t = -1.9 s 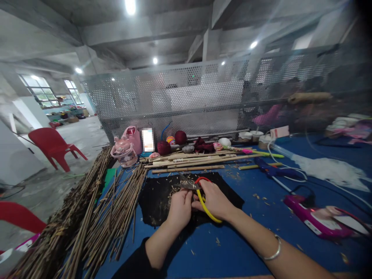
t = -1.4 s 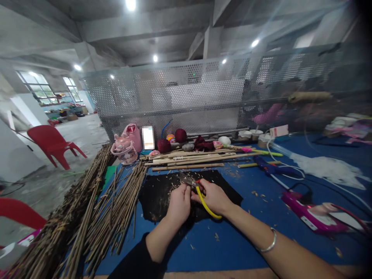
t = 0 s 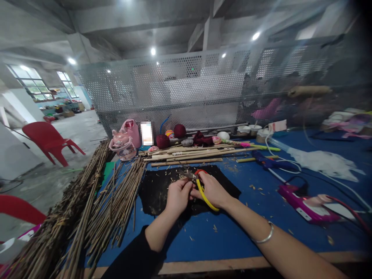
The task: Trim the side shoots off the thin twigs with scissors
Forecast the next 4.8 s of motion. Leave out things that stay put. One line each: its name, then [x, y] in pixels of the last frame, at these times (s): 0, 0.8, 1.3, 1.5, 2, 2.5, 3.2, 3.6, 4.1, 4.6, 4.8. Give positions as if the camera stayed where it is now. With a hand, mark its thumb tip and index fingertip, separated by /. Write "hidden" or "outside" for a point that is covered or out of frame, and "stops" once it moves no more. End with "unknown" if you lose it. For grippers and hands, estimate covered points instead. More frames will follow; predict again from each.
yellow and red handled scissors: [198, 181] [199, 182] [198, 182] [197, 182] [199, 181] [196, 182] [197, 182] [197, 182] [206, 175] [197, 182] [197, 182]
left hand: [193, 182]/[196, 184] [194, 183]/[198, 185] [191, 182]/[195, 185] [192, 183]/[196, 183] [189, 179]/[191, 177] [191, 182]/[195, 184] [191, 183]/[195, 186] [189, 182]/[193, 188] [185, 176]/[186, 173] [190, 180]/[195, 181] [191, 181]/[198, 185]
right hand: [192, 191]/[197, 183] [193, 190]/[199, 183] [192, 188]/[199, 185] [192, 188]/[200, 186] [195, 188]/[198, 180] [192, 194]/[196, 178] [191, 192]/[198, 182] [192, 190]/[199, 185] [199, 178]/[205, 179] [193, 193]/[195, 178] [193, 193]/[197, 179]

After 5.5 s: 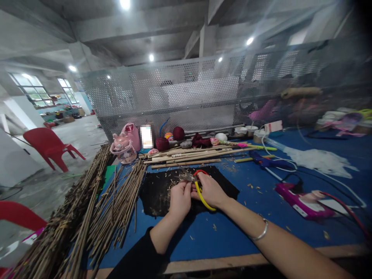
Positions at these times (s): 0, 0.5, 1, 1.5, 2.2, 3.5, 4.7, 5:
yellow and red handled scissors: [196, 183] [196, 184] [207, 171] [208, 168] [208, 170] [210, 167] [230, 195] [239, 197]
thin brown twig: [188, 182] [187, 180] [169, 170] [162, 166] [165, 165] [212, 189] [168, 168] [169, 168]
left hand: [190, 181]/[197, 187] [189, 181]/[195, 186] [170, 172]/[175, 178] [165, 176]/[166, 172] [170, 170]/[167, 172] [209, 192]/[210, 196] [171, 171]/[171, 168] [172, 170]/[172, 168]
right hand: [191, 192]/[197, 183] [191, 191]/[198, 184] [201, 176]/[206, 174] [203, 172]/[209, 174] [203, 173]/[210, 175] [205, 169]/[211, 173] [236, 203]/[233, 195] [245, 208]/[241, 202]

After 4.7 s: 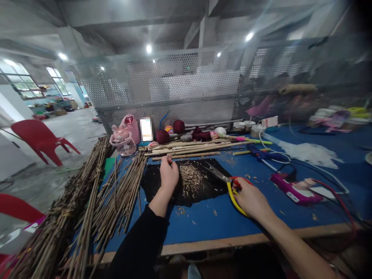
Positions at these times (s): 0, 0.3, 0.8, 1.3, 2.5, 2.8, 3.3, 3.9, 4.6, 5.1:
yellow and red handled scissors: [229, 184] [237, 186] [206, 170] [201, 165] [197, 171] stops
thin brown twig: [170, 159] [170, 159] [177, 159] [185, 160] [189, 167] stops
left hand: [173, 162]/[173, 159] [174, 161]/[174, 160] [177, 161]/[179, 158] [186, 159]/[187, 159] [190, 168]/[194, 174] [190, 169]/[193, 171] [190, 168]/[194, 172] [190, 168]/[194, 171] [190, 168]/[192, 174] [190, 169]/[191, 176]
right hand: [234, 191]/[232, 185] [243, 196]/[240, 190] [208, 176]/[206, 173] [197, 172]/[199, 165] [192, 179]/[200, 172] [192, 176]/[200, 172] [191, 180]/[198, 170] stops

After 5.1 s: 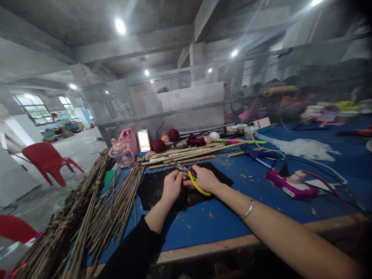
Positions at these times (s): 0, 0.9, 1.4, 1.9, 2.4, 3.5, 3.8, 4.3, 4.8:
left hand: [183, 172]/[185, 179] [182, 171]/[183, 169] [182, 171]/[184, 171] [182, 171]/[184, 174] [178, 169]/[181, 170] [182, 170]/[184, 172] [184, 172]/[186, 173] [181, 170]/[181, 170] [182, 170]/[181, 169]

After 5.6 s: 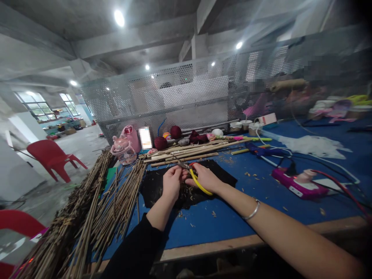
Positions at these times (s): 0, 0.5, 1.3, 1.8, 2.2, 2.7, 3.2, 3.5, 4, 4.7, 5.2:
yellow and red handled scissors: [191, 171] [195, 164] [191, 171] stops
thin brown twig: [181, 168] [165, 163] [177, 167] stops
left hand: [182, 166]/[183, 167] [167, 163]/[169, 164] [179, 166]/[181, 169] [182, 168]/[186, 168] [181, 168]/[185, 169] [182, 168]/[186, 169] [182, 168]/[185, 167] [181, 167]/[184, 169] stops
right hand: [187, 181]/[191, 170] [195, 167]/[201, 159] [187, 180]/[190, 169] [185, 180]/[188, 169] [186, 181]/[189, 169] [186, 181]/[191, 169] [188, 179]/[193, 172] [187, 177]/[192, 174] [187, 181]/[190, 173] [186, 180]/[190, 173] [186, 177]/[192, 175]

